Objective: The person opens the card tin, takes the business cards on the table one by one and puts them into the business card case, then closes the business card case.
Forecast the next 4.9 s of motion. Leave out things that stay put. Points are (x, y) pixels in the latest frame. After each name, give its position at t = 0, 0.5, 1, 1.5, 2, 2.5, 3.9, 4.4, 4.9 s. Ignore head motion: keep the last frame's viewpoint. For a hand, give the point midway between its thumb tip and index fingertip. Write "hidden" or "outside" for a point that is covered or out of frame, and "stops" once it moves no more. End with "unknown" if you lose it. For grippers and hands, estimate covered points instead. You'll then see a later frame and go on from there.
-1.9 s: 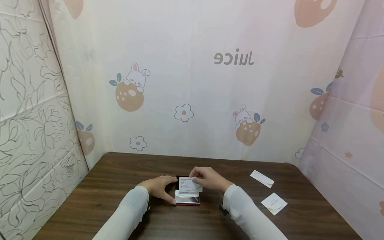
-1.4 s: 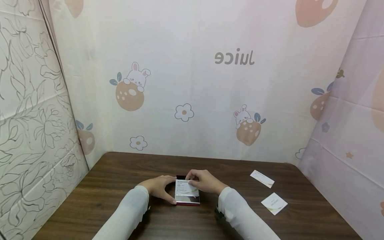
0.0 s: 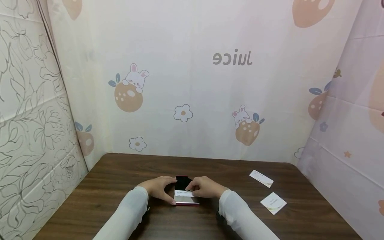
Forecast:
white business card with gold accent: (274, 203) (274, 203) (274, 203) (274, 203) (271, 204) (275, 207) (275, 205) (266, 201) (250, 196)
right hand: (195, 194) (207, 190) (248, 187) (271, 195) (278, 202) (282, 207) (279, 201) (272, 195) (256, 190)

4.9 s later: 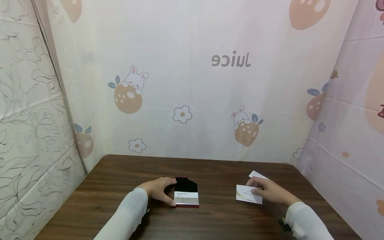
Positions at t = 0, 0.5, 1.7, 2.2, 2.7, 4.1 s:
white business card with gold accent: (249, 195) (215, 185) (186, 190) (187, 192) (186, 195) (186, 195)
right hand: (255, 190) (222, 181) (192, 186) (193, 190) (194, 194) (198, 193)

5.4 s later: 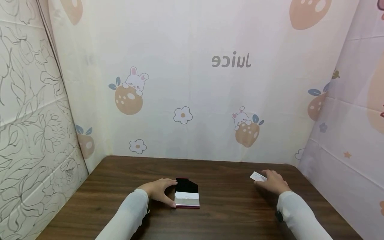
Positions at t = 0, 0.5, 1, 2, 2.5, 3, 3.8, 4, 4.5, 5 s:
white business card with printed text: (260, 178) (260, 178) (259, 180) (260, 188) (257, 186) (256, 186) (230, 180) (220, 178) (194, 183) (187, 189)
right hand: (266, 178) (268, 181) (268, 182) (269, 188) (267, 188) (266, 184) (239, 177) (228, 175) (202, 179) (192, 184)

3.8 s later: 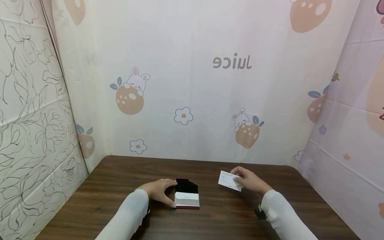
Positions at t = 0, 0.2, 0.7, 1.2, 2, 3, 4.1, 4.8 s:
white business card with printed text: (230, 181) (220, 179) (195, 183) (187, 190) (186, 196) stops
right hand: (239, 178) (228, 176) (202, 179) (192, 185) (193, 197) (202, 199) unknown

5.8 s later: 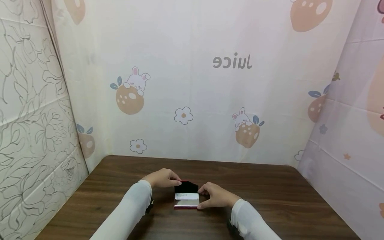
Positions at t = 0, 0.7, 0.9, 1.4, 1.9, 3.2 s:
red and silver business card case: (187, 201) (187, 201) (187, 200) (187, 201) (187, 200) (194, 203)
left hand: (186, 186) (186, 197) (186, 201) (186, 205) (186, 205) (193, 205)

